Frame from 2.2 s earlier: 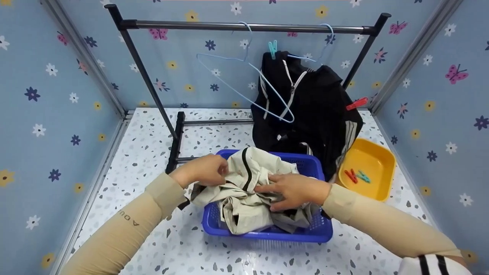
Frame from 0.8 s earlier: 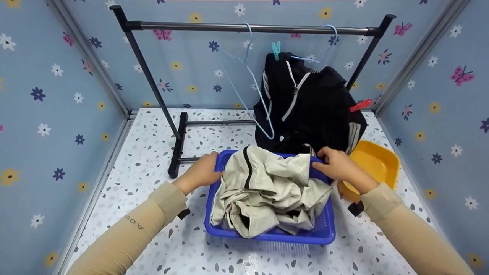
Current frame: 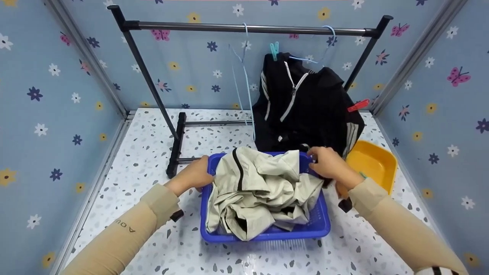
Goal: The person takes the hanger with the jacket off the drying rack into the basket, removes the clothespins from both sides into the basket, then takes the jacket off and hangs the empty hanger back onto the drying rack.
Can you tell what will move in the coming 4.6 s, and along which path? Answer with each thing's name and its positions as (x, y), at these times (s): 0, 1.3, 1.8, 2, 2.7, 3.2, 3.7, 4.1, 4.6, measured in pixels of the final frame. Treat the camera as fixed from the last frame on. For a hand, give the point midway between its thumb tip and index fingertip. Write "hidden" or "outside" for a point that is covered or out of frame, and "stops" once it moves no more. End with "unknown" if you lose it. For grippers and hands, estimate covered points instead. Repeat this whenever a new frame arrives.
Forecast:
black jacket with white stripes: (307, 110) (305, 110) (305, 110) (304, 110) (305, 105) (308, 101) (314, 101) (317, 105) (323, 110)
light blue wire hanger: (317, 62) (318, 63) (318, 62) (318, 61) (323, 53) (332, 45) (339, 45) (342, 52) (350, 59)
teal clothespin: (274, 50) (274, 50) (274, 50) (274, 50) (279, 42) (282, 40) (283, 39) (277, 45) (281, 52)
left hand: (205, 165) (208, 146) (204, 155) stops
right hand: (303, 155) (338, 85) (336, 82) (335, 83) (342, 77) (353, 69) (361, 68) (366, 73) (375, 80)

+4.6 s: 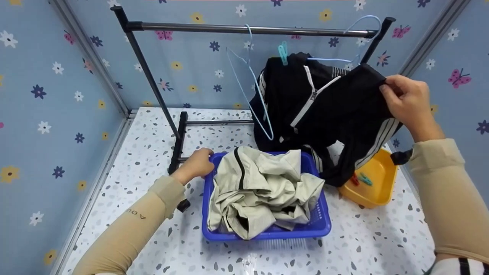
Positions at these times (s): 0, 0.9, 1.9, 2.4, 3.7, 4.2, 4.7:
black jacket with white stripes: (325, 110) (315, 110) (300, 110) (286, 112) (262, 152) (262, 158) (262, 163)
light blue wire hanger: (352, 60) (333, 61) (322, 61) (316, 59) (279, 140) (277, 153) (277, 152)
teal clothespin: (283, 53) (260, 58) (239, 62) (219, 60) (208, 151) (212, 164) (215, 166)
left hand: (206, 155) (205, 155) (206, 155) (207, 157) (178, 143) (199, 172) (197, 180)
right hand: (377, 82) (363, 81) (353, 77) (346, 81) (307, 147) (303, 160) (301, 161)

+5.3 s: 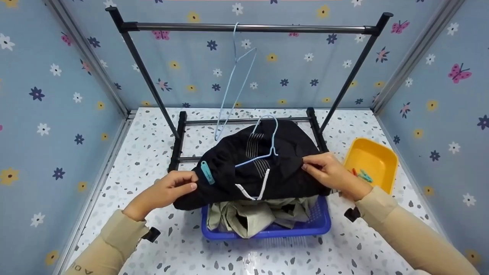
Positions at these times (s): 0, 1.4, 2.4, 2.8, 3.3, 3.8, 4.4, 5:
red clothespin: hidden (322, 163) (321, 163) (321, 165) (322, 165) (326, 158) (338, 149) (347, 147)
left hand: (190, 185) (198, 181) stops
right hand: (296, 162) (315, 154) (316, 153) (317, 155) (318, 153) (324, 146) (336, 138) (345, 135)

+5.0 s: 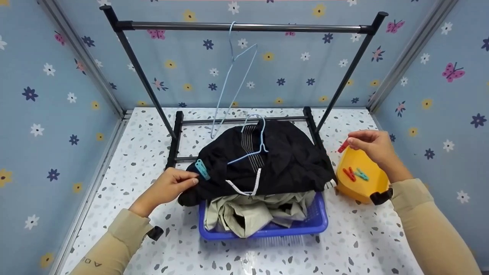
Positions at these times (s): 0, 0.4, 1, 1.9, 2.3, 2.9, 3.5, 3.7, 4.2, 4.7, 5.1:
red clothespin: (344, 146) (351, 149) (358, 165) (351, 181) stops
right hand: (342, 134) (347, 135) (347, 154) (338, 175) (337, 176) (337, 163) (331, 143) (327, 140) (313, 136) (296, 136) (278, 136)

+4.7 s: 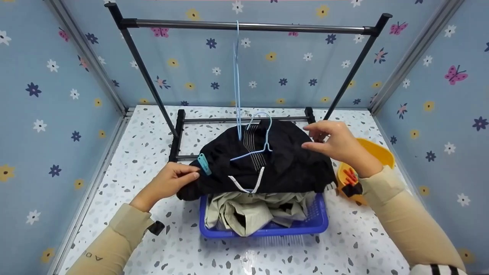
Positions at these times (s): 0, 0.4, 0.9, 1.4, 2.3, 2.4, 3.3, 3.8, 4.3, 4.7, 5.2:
black jacket with white stripes: (258, 162) (258, 162) (258, 164) (256, 170) (255, 172) (253, 172) (249, 174) (248, 175) (249, 174) (251, 173) (253, 171)
light blue wire hanger: (266, 148) (266, 148) (262, 150) (257, 153) (270, 139) (270, 140) (269, 147) (269, 147) (268, 147) (269, 145) (269, 141)
teal clothespin: (204, 163) (204, 163) (204, 163) (204, 163) (204, 163) (204, 163) (204, 163) (204, 163) (205, 161) (205, 156) (213, 151)
right hand: (298, 136) (281, 136) (258, 139) (236, 147) (205, 152) (204, 153) (196, 158) (197, 161) (196, 156) (198, 153) (205, 149)

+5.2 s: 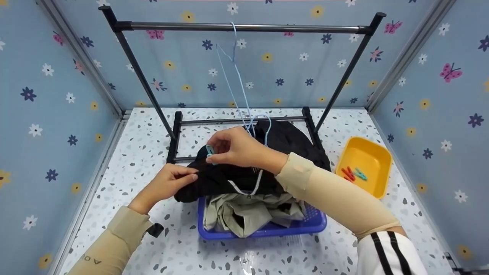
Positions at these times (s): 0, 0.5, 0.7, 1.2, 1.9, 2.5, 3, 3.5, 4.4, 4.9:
black jacket with white stripes: (251, 172) (255, 169) (256, 166) stops
light blue wire hanger: (267, 141) (264, 117) (241, 159) (263, 151) stops
teal clothespin: (210, 153) (227, 146) (235, 143) (256, 138) (281, 134) (303, 134) (320, 135) (334, 136) (356, 154) (361, 173)
right hand: (202, 151) (220, 145) (228, 142) (249, 134) (275, 131) (296, 127) (312, 128) (327, 129) (346, 147) (349, 164)

